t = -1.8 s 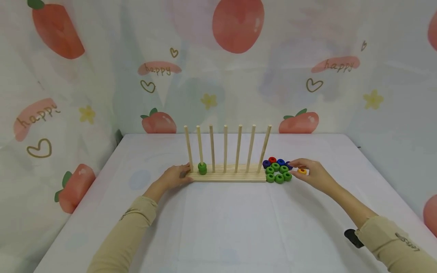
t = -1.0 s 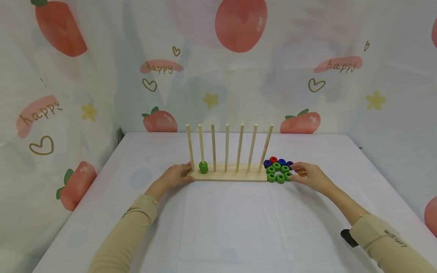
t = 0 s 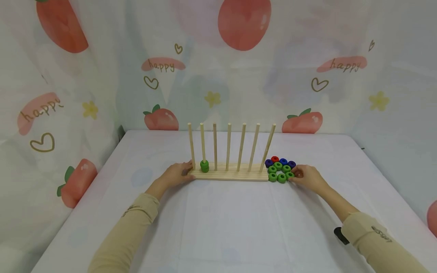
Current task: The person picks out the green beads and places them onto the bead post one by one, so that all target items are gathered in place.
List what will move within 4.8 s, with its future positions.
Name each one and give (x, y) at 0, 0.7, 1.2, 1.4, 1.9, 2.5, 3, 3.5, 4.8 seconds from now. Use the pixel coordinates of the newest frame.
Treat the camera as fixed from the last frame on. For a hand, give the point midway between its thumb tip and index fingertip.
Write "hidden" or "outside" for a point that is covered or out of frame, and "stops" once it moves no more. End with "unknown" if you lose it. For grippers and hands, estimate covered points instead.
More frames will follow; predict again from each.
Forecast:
green wooden bead: (290, 176) (290, 175) (291, 172) (291, 172) (284, 171) (267, 171) (257, 168) (247, 168) (222, 154)
right hand: (297, 176) (297, 175) (299, 173) (298, 172) (292, 173) (276, 172) (265, 169) (256, 169) (230, 155)

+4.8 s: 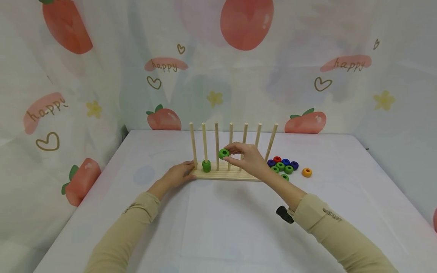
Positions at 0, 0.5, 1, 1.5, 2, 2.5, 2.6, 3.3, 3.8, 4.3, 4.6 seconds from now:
green wooden bead: (224, 154) (216, 144) (211, 135) (207, 126) (206, 120) (205, 121) (204, 122) (206, 159) stops
right hand: (232, 155) (224, 144) (219, 136) (215, 127) (213, 120) (212, 122) (212, 122) (212, 125) (215, 123) (222, 123) (223, 125)

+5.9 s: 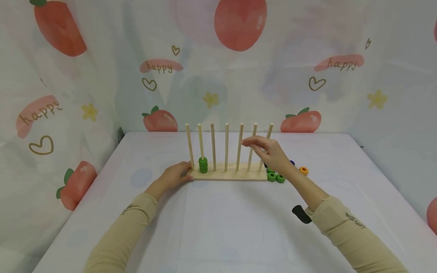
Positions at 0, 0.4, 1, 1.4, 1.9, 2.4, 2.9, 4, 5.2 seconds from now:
right hand: (254, 144) (258, 146) (271, 150) (279, 154) (287, 158) (294, 162) (296, 170) (288, 178) (288, 176)

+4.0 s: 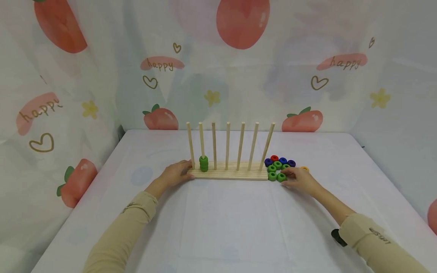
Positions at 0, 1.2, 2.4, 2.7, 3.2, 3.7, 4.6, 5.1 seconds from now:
green wooden bead: (281, 177) (282, 176) (270, 173) (263, 170) (251, 166) (242, 164) (224, 157) (217, 151)
right hand: (289, 178) (289, 176) (277, 173) (271, 171) (259, 166) (249, 165) (231, 158) (224, 152)

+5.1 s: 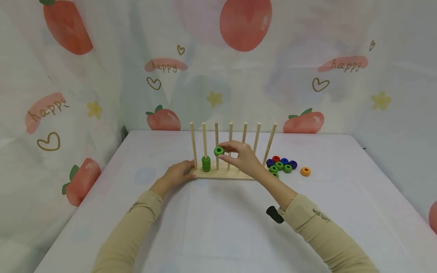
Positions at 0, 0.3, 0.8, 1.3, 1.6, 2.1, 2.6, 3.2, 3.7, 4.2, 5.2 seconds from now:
green wooden bead: (219, 151) (217, 147) (210, 135) (205, 123) (205, 117) (203, 117) (204, 119) (205, 155) stops
right hand: (227, 152) (224, 148) (218, 136) (213, 124) (213, 118) (211, 118) (211, 120) (211, 120) (212, 117) (215, 117) (238, 130)

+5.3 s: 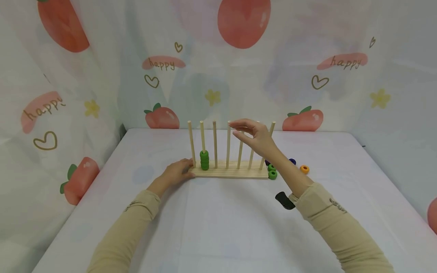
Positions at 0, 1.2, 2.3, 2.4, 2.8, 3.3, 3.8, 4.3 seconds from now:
right hand: (240, 129) (269, 146) (283, 164) (284, 166) (285, 171) (283, 175) stops

